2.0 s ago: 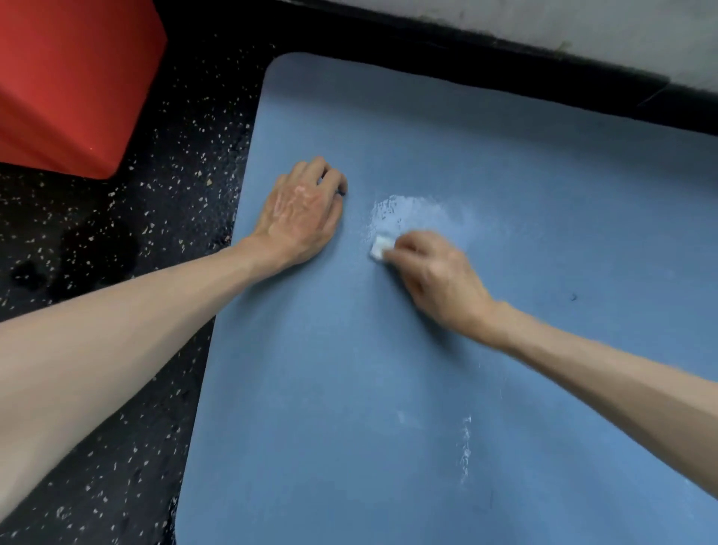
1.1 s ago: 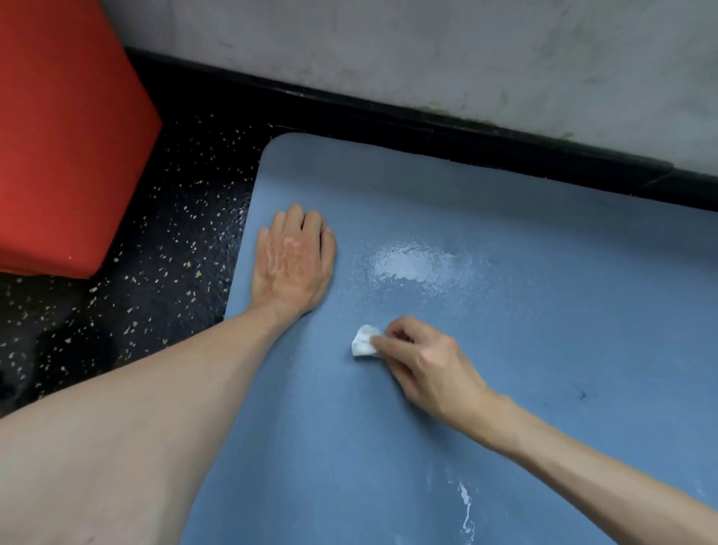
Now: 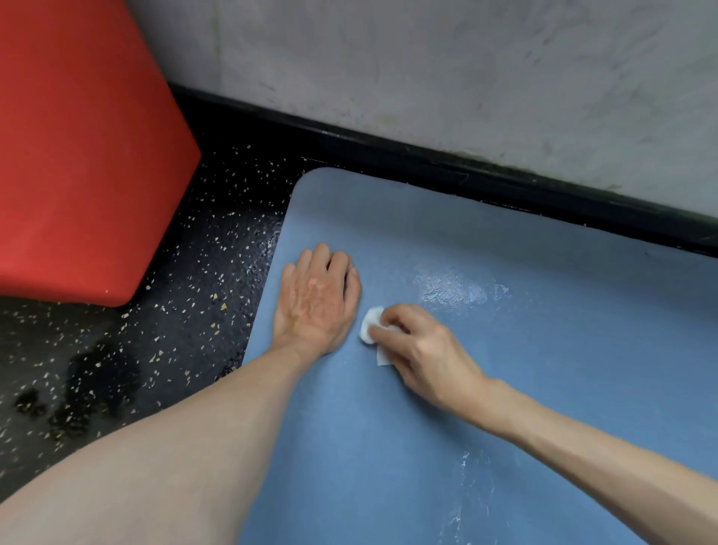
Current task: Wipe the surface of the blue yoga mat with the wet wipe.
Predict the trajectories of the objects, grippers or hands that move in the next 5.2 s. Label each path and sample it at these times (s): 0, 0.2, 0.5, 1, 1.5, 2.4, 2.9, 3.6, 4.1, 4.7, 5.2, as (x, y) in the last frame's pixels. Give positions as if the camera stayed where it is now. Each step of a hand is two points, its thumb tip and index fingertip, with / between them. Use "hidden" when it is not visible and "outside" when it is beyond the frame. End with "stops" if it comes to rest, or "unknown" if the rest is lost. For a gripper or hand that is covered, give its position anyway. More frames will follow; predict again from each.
white crumpled wet wipe: (374, 328) (396, 223) (395, 257) (411, 240) (421, 210) (429, 210) (425, 293) (428, 298) (414, 304) (414, 349) (440, 271)
right hand: (393, 340)/(378, 332) (418, 231)/(404, 234) (430, 272)/(406, 267) (445, 252)/(416, 245) (447, 227)/(423, 219) (462, 232)/(432, 224) (455, 312)/(429, 305) (445, 309)/(431, 302) (430, 312)/(421, 304) (432, 355)/(420, 346) (454, 273)/(439, 272)

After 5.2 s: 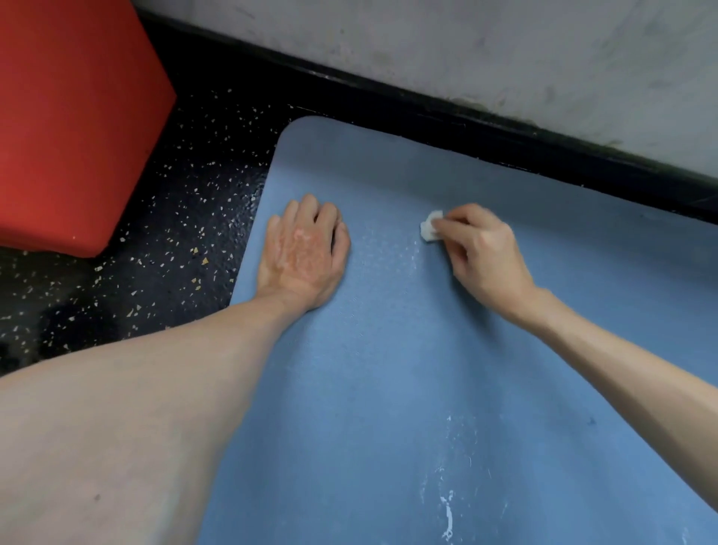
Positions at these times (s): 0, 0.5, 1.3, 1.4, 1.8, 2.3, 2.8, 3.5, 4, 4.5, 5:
white crumpled wet wipe: (432, 227) (429, 200) (397, 357) (403, 341) (400, 399) (361, 538) outside outside outside outside (426, 544)
left hand: (336, 219)/(326, 226) (337, 221)/(328, 230) (337, 219)/(326, 224) (337, 219)/(326, 222) (338, 218)/(326, 218) stops
right hand: (447, 229)/(431, 228) (444, 198)/(429, 205) (414, 361)/(402, 354) (421, 348)/(410, 338) (420, 406)/(407, 394) outside/(358, 531) outside outside outside outside (449, 543)/(429, 526)

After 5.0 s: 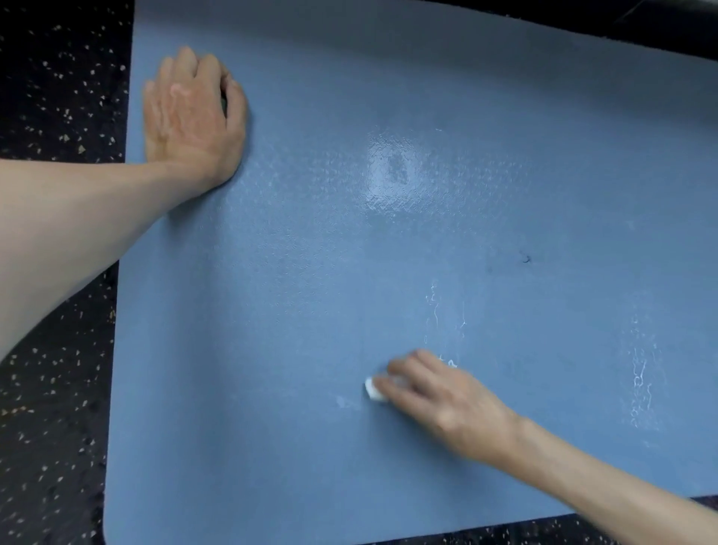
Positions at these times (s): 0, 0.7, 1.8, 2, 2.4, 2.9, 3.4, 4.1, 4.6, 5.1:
white crumpled wet wipe: (376, 388) (381, 275) (396, 214) (387, 322) (384, 191) (375, 279) (359, 309) (356, 236) (358, 207) (364, 206)
left hand: (229, 72)/(215, 80) (229, 71)/(215, 78) (348, 142)/(335, 149) (347, 143)/(335, 152) (346, 140)/(334, 151) (346, 141)/(335, 149) (341, 138)/(332, 139) (301, 114)/(292, 118) (302, 116)/(292, 127) (303, 119)/(293, 132)
right hand: (397, 381)/(378, 372) (395, 276)/(388, 269) (410, 216)/(397, 213) (403, 321)/(391, 316) (401, 188)/(393, 193) (390, 276)/(383, 279) (378, 312)/(369, 309) (369, 230)/(367, 232) (380, 206)/(370, 207) (386, 201)/(375, 207)

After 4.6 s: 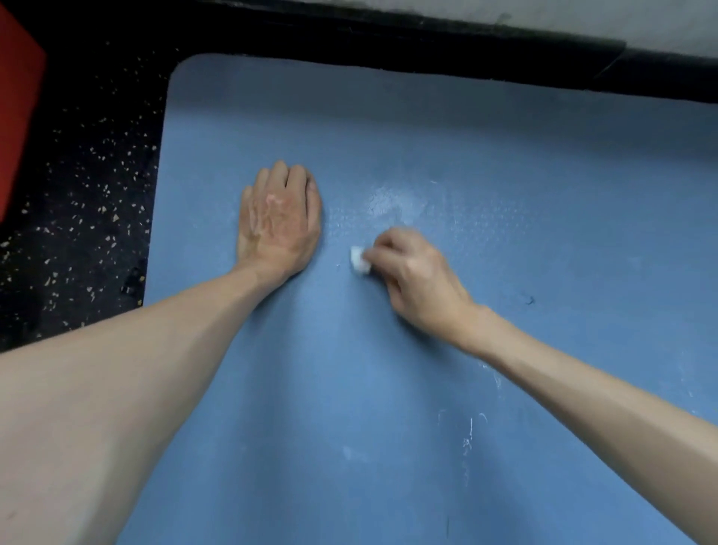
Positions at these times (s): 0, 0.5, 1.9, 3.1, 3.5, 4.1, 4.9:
white crumpled wet wipe: (360, 260) (365, 259) (376, 85) (411, 124) (416, 137) (410, 227) (425, 288)
right hand: (381, 258)/(372, 259) (385, 254)/(376, 259) (406, 90)/(391, 86) (434, 126)/(416, 125) (431, 129)/(423, 138) (432, 224)/(417, 230) (442, 278)/(433, 285)

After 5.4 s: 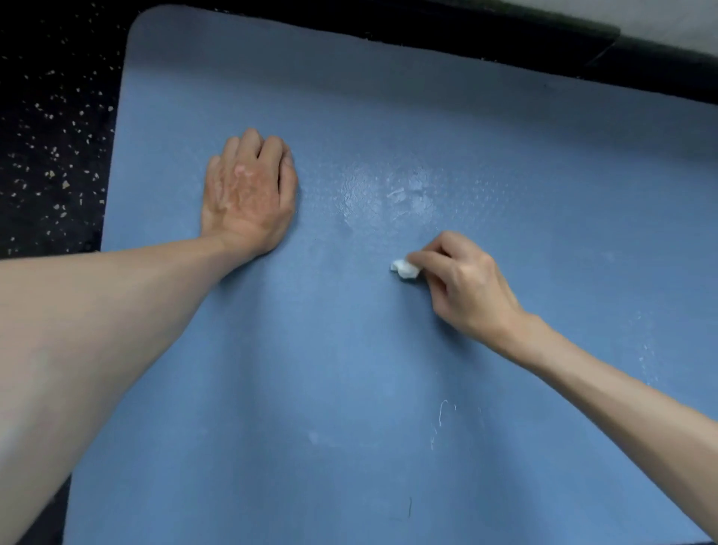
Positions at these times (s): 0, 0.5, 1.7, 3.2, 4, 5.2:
white crumpled wet wipe: (405, 269) (400, 352) (396, 414) (385, 412) (398, 420) outside
left hand: (282, 155)/(272, 159) (280, 151)/(272, 153) (281, 155)/(274, 159) (347, 319)/(342, 316) (350, 324)/(346, 321) (351, 327)/(346, 323)
right hand: (425, 262)/(413, 262) (425, 350)/(408, 347) (423, 427)/(404, 427) (413, 420)/(395, 418) (422, 415)/(399, 414) outside

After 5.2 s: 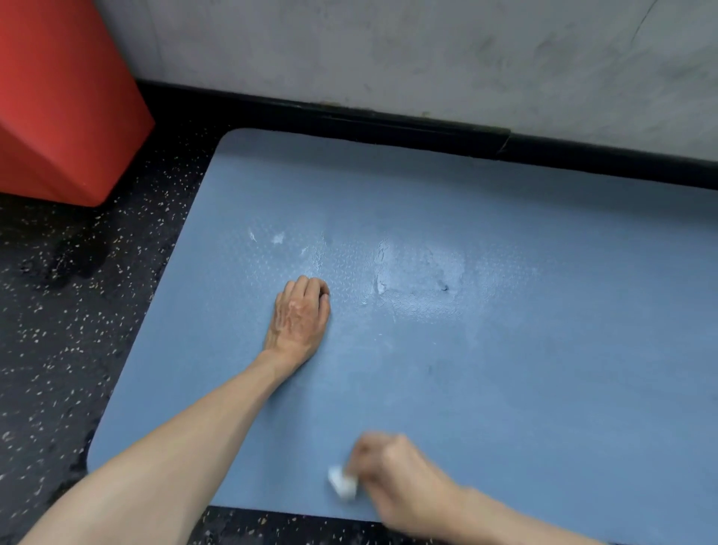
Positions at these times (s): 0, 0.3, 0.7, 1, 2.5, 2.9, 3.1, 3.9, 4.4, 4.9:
white crumpled wet wipe: (342, 482) (348, 480) (352, 428) (347, 466) (388, 308) (370, 328) (353, 329) (381, 310) (393, 326) (391, 320)
left hand: (322, 295)/(322, 300) (319, 299)/(321, 299) (319, 299)/(320, 300) (320, 304)/(321, 302) (352, 348)/(347, 344) (353, 345)/(347, 344) (339, 336)/(341, 340) (300, 305)/(311, 304) (303, 309)/(310, 310) (331, 264)/(332, 266)
right hand: (366, 474)/(344, 480) (370, 471)/(348, 483) (375, 424)/(356, 431) (371, 457)/(351, 466) (406, 313)/(392, 317) (383, 327)/(369, 329) (363, 332)/(356, 327) (392, 311)/(385, 319) (386, 324)/(392, 322) (382, 334)/(387, 330)

